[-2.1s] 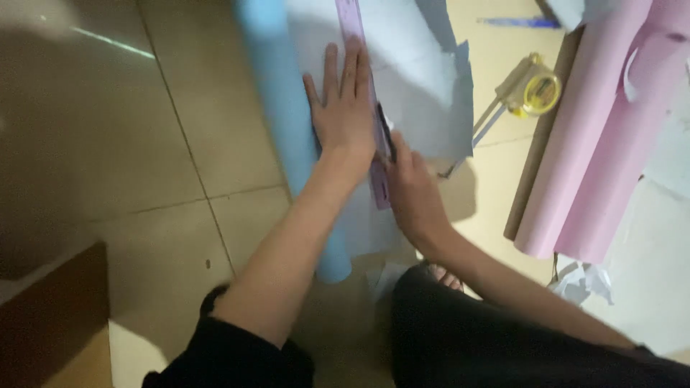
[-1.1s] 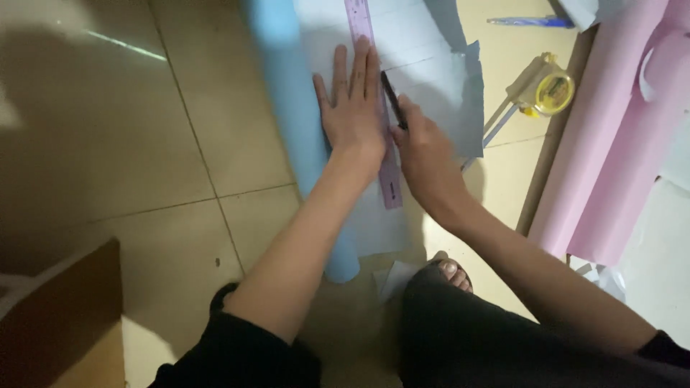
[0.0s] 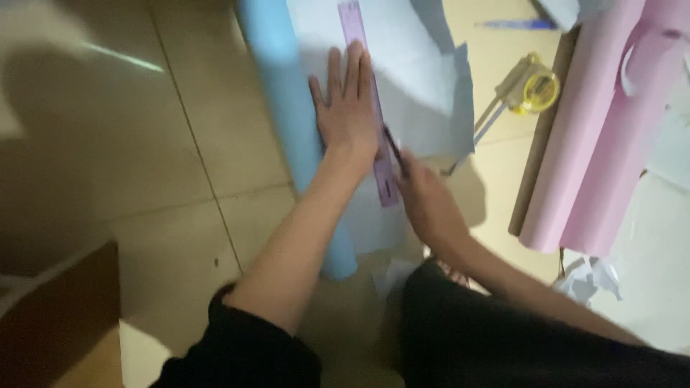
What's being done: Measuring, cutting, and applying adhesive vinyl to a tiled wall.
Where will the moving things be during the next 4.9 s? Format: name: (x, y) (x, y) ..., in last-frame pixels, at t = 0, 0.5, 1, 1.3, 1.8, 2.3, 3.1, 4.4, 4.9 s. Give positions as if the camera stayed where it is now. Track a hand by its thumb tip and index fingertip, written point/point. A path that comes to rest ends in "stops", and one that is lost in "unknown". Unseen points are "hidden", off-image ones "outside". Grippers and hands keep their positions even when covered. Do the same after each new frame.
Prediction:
black and silver utility knife: (398, 156) (407, 186) (421, 131) (409, 114) (407, 97) (409, 131) (403, 103) (409, 161) (419, 186)
left hand: (374, 146)/(361, 52) (376, 124)/(362, 49) (389, 151)/(380, 61) (386, 122)/(384, 58) (391, 118)/(382, 53) (386, 112)/(381, 55) (381, 101)/(378, 50) (385, 107)/(385, 53) (389, 124)/(384, 60)
right hand: (395, 178)/(396, 157) (405, 213)/(414, 184) (422, 156)/(426, 125) (406, 138)/(414, 110) (407, 126)/(409, 97) (405, 162)/(413, 128) (404, 128)/(406, 99) (408, 193)/(415, 160) (417, 214)/(426, 187)

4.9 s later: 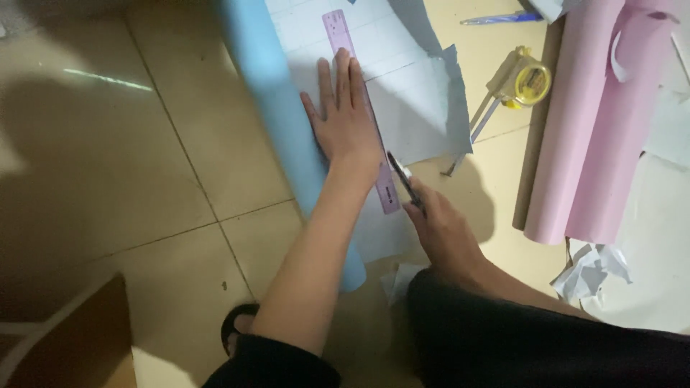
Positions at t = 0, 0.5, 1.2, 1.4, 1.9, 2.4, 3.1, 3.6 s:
black and silver utility knife: (405, 183) (384, 109) (389, 150) (398, 182) (425, 207) (426, 223) stops
square piece of blue adhesive vinyl with white backing: (420, 113) (420, 113) (420, 113) (420, 113) (420, 113) (420, 113) (439, 132) (559, 69)
left hand: (366, 125)/(348, 61) (345, 133)/(357, 64) (354, 124)/(358, 67) (351, 127)/(355, 70) (377, 144)/(357, 70) (378, 179)/(367, 85) (369, 176)/(360, 90) (373, 174)/(361, 90)
right hand: (408, 212)/(413, 183) (384, 129)/(387, 108) (395, 180)/(391, 161) (405, 211)/(403, 182) (426, 229)/(429, 201) (468, 99)/(500, 54) (456, 111)/(459, 125) (571, 54)/(567, 59)

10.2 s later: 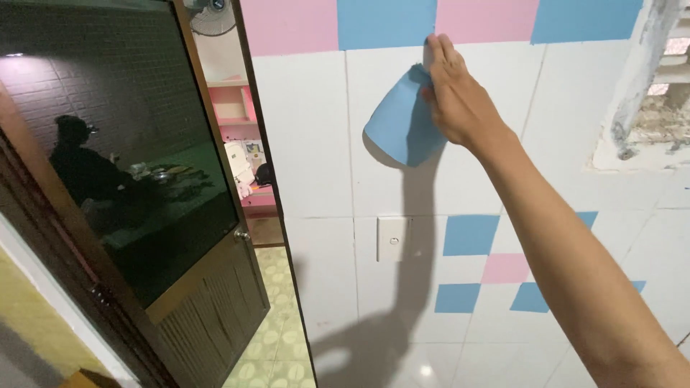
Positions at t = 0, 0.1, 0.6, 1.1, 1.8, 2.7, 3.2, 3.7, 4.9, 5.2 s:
square piece of blue adhesive vinyl with white backing: (408, 119) (402, 114) (389, 107) (400, 129) (437, 181) (433, 238) (426, 238) (431, 240) (429, 297) (432, 299)
left hand: outside/(669, 381) (541, 323)/(558, 301) (349, 124)/(357, 124) (361, 124)/(345, 87) (432, 191)/(420, 161) (438, 221)/(432, 208) (419, 222)/(428, 214) (430, 229)/(435, 221) (444, 260)/(439, 253) (448, 264)/(448, 254)
right hand: (432, 88)/(431, 44) (427, 85)/(428, 41) (406, 98)/(412, 87) (427, 105)/(436, 74) (441, 190)/(433, 163) (434, 227)/(437, 202) (426, 232)/(432, 208) (432, 238)/(438, 227) (444, 253)/(457, 252) (447, 259)/(459, 262)

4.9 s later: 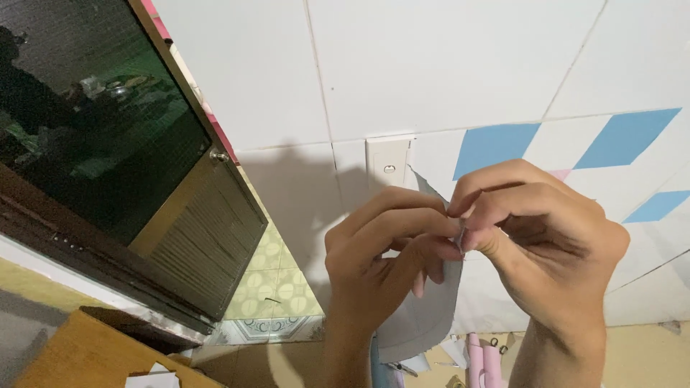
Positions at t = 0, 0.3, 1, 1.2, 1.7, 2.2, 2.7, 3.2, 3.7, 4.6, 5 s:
square piece of blue adhesive vinyl with white backing: (429, 304) (435, 305) (433, 306) (435, 304) (438, 303) (436, 304) (435, 294) (441, 286) (444, 279) (441, 290) (436, 326)
left hand: (454, 240)/(446, 232) (460, 244)/(462, 235) (460, 245)/(455, 232) (456, 250)/(455, 232) (458, 253)/(457, 234) (460, 258)/(457, 240) (448, 250)/(452, 237) (448, 254)/(450, 249) (443, 251)/(447, 245) (440, 248)/(442, 254) (449, 260)/(454, 260)
right hand: (454, 226)/(476, 225) (459, 235)/(479, 238) (458, 234)/(478, 234) (458, 231)/(475, 233) (463, 228)/(477, 228) (460, 234)/(468, 231) (461, 235)/(459, 228) (461, 228)/(457, 222) (455, 231)/(454, 227) (454, 243)/(451, 234) (460, 238)/(468, 242)

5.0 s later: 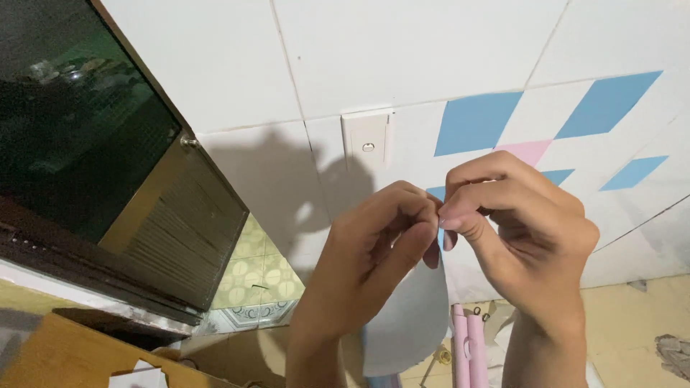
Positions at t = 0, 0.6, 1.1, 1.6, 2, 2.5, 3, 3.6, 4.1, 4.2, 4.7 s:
square piece of blue adhesive vinyl with white backing: (418, 304) (409, 300) (406, 311) (402, 312) (401, 313) (423, 308) (413, 322) (463, 314) (465, 294) (465, 294) (461, 300)
left hand: (431, 236)/(436, 236) (428, 235)/(423, 230) (435, 252)/(434, 252) (425, 258)/(424, 256) (426, 261)/(425, 256) (436, 263)/(428, 258) (445, 257)/(442, 252) (480, 273)/(479, 268) (474, 263)/(473, 264) stops
right hand: (441, 211)/(450, 215) (429, 234)/(438, 223) (443, 242)/(449, 245) (436, 250)/(443, 252) (443, 244)/(439, 247) (448, 246)/(455, 256) (453, 245)/(471, 229) (493, 246)/(510, 254) (488, 234)/(497, 249) (487, 233)/(496, 251) (479, 247)/(489, 259)

